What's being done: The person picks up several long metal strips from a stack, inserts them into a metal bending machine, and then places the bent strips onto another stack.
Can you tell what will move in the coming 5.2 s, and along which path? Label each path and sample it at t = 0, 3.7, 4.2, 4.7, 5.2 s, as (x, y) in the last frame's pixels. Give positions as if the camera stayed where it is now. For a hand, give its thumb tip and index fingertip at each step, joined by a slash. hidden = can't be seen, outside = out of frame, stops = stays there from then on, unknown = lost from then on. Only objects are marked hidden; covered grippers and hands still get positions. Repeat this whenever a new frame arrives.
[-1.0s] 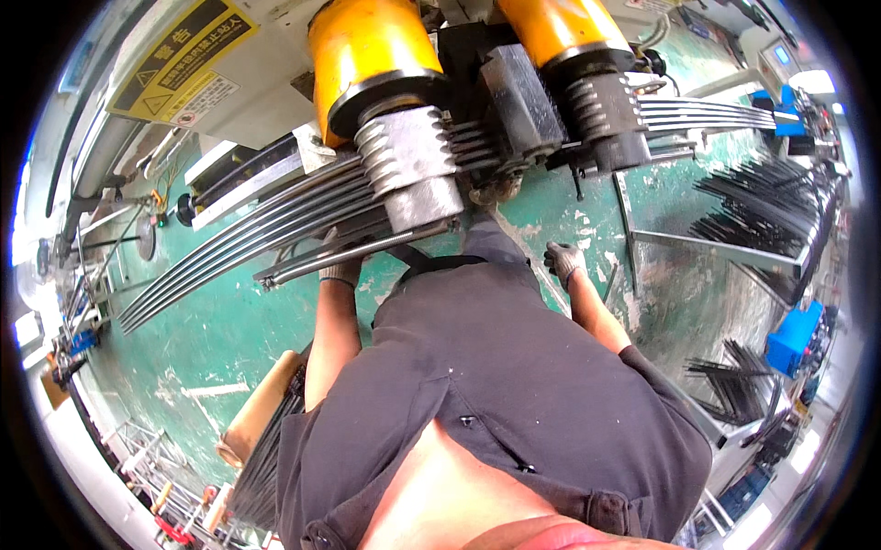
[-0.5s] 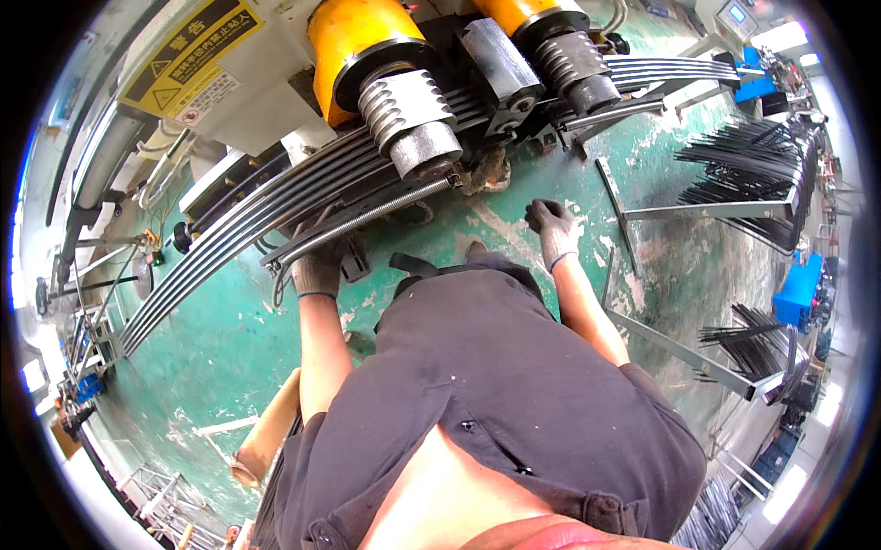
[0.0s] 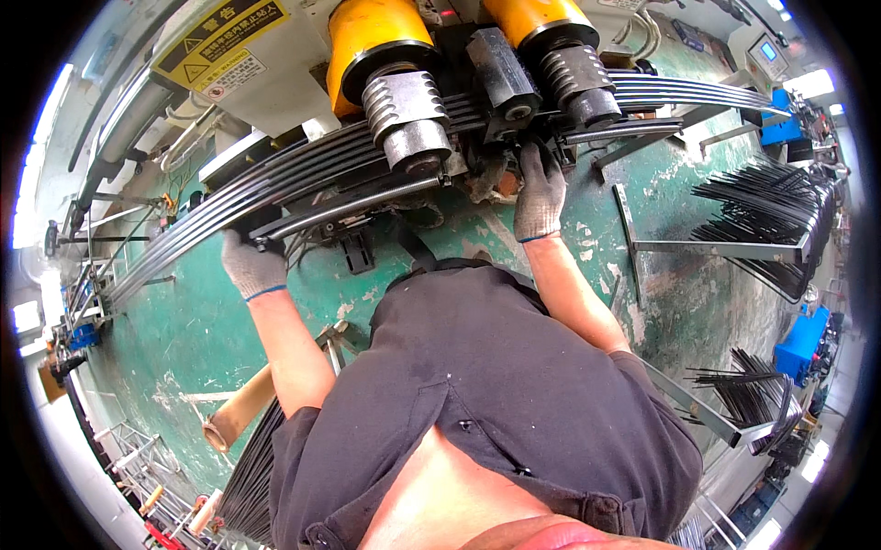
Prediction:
bundle of dark metal strips: (463, 113) (442, 126) (434, 130) (630, 261) (691, 446)
right hand: (521, 153)/(523, 142) (516, 94)/(514, 84) (509, 95)/(512, 80) (580, 182)/(574, 175) (720, 438)/(716, 436)

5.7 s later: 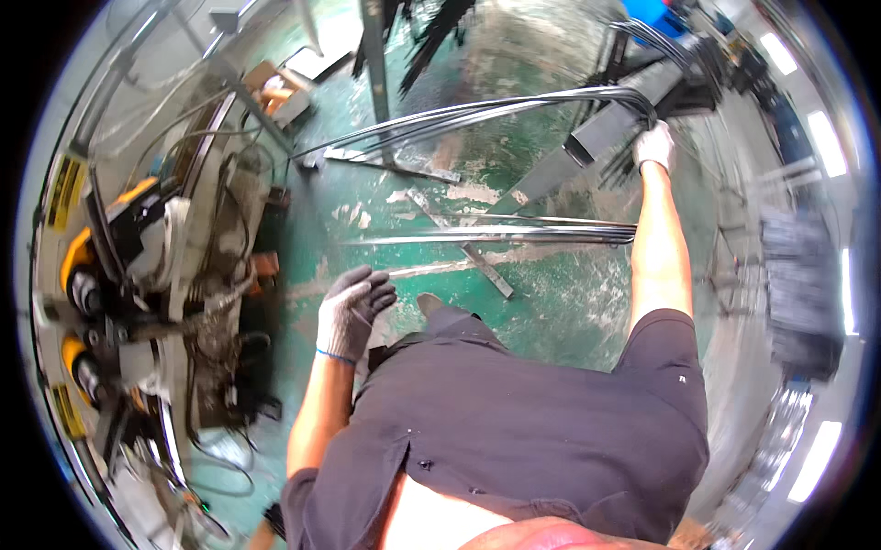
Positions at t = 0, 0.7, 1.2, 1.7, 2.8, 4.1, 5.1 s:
bundle of dark metal strips: hidden hidden hidden hidden hidden (228, 462) (126, 391)
left hand: (361, 286)/(369, 270) (321, 420)/(318, 414) outside (360, 541)/(358, 538) outside/(341, 547) outside/(237, 549) (150, 497)/(149, 489)
right hand: (648, 123)/(654, 123) (452, 256)/(458, 245) (271, 481)/(256, 478) (306, 529)/(290, 532) outside/(315, 542) (205, 264)/(198, 252) (117, 338)/(120, 335)

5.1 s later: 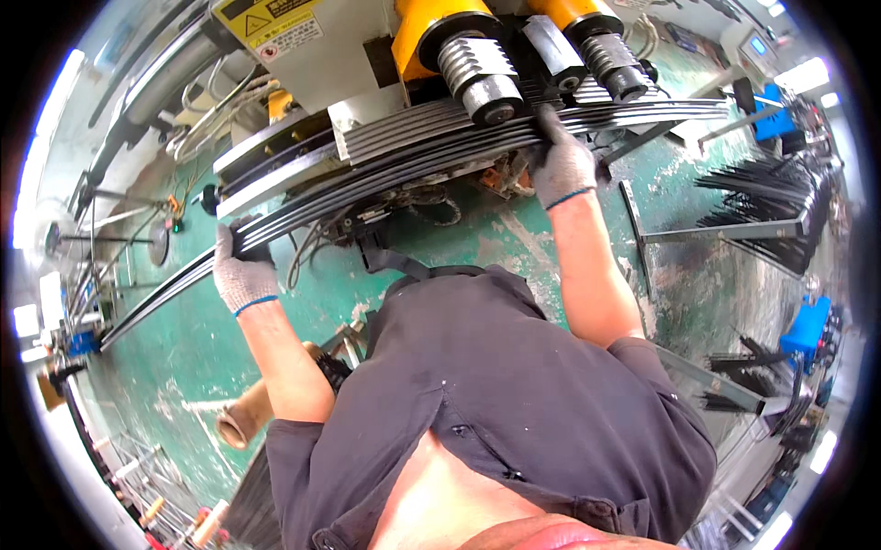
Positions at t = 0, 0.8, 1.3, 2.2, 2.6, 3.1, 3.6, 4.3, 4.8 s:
bundle of dark metal strips: (475, 143) (449, 123) (443, 127) (452, 123) (441, 120) (446, 121) (357, 139) (198, 211) (206, 198)
left hand: (221, 227)/(238, 219) (257, 178)/(271, 165) (241, 193)/(256, 176) (264, 175)/(278, 164) (236, 190)/(247, 176) (299, 158)/(304, 151) (194, 240)/(203, 216) (154, 285)/(161, 272) (151, 275)/(157, 260)
right hand: (552, 112)/(546, 111) (512, 104)/(510, 101) (508, 108)/(505, 104) (505, 107)/(500, 96) (544, 139)/(529, 139) (542, 167)/(531, 173) (549, 198)/(540, 201) (545, 253)/(543, 260) (534, 234)/(531, 236)

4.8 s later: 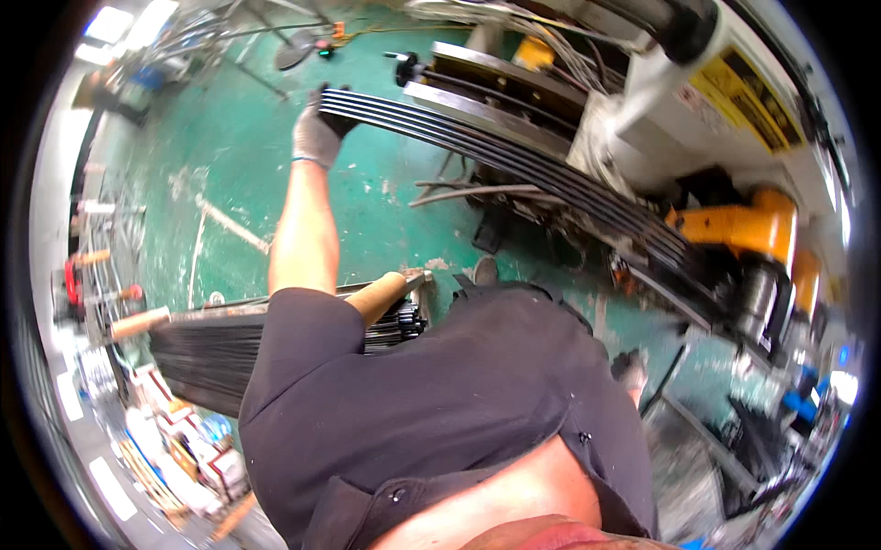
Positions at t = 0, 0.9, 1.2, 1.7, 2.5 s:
bundle of dark metal strips: (647, 227) (756, 305) stops
left hand: (314, 100)/(333, 90) (479, 194)/(492, 188) (561, 218)/(572, 215) (594, 248)/(598, 242) (567, 183)/(588, 174)
right hand: (639, 351)/(635, 349) (666, 346)/(660, 349) (683, 333)/(678, 337) (642, 385)/(634, 386) (738, 336)/(739, 323)

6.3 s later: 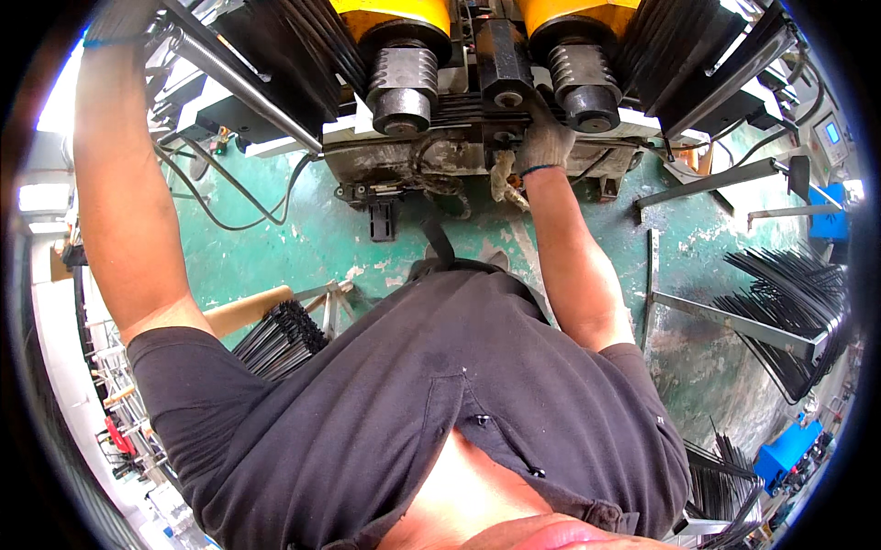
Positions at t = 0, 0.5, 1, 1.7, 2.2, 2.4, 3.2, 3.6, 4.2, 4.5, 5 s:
bundle of dark metal strips: (465, 110) (468, 113) (550, 218) (620, 545) (685, 530) hidden hidden hidden hidden hidden hidden
right hand: (525, 105)/(531, 90) (529, 94)/(535, 86) (551, 173)/(554, 163) (667, 532)/(662, 530) (698, 526)/(696, 528) (700, 537)/(700, 539) (445, 338)/(446, 318) (298, 352)/(290, 337) (284, 339)/(288, 333) stops

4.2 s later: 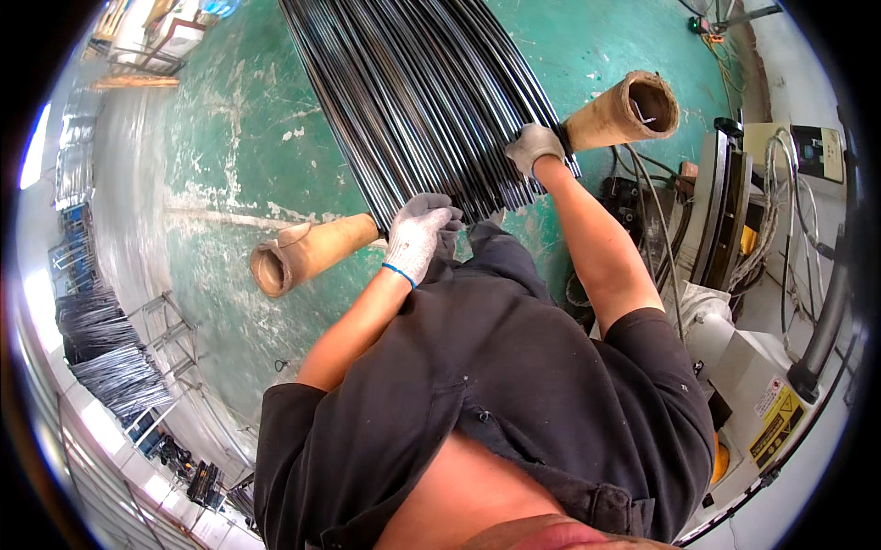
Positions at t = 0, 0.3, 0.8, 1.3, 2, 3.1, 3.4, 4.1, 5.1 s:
bundle of dark metal strips: hidden hidden hidden hidden hidden (439, 86) (478, 205) (510, 369) (649, 447)
left hand: (445, 211)/(449, 202) (437, 210)/(440, 200) (438, 200)/(441, 192) (421, 207)/(424, 200) (412, 234)/(415, 225) (444, 189)/(450, 186) (448, 128)/(469, 136) (484, 168)/(498, 178) (777, 280)/(768, 288)
right hand: (520, 145)/(525, 145) (518, 144)/(525, 139) (517, 142)/(530, 135) (481, 129)/(487, 149) (529, 159)/(542, 149) (508, 234)/(530, 228) (534, 421)/(546, 411) (532, 450)/(541, 450) (616, 482)/(617, 477)

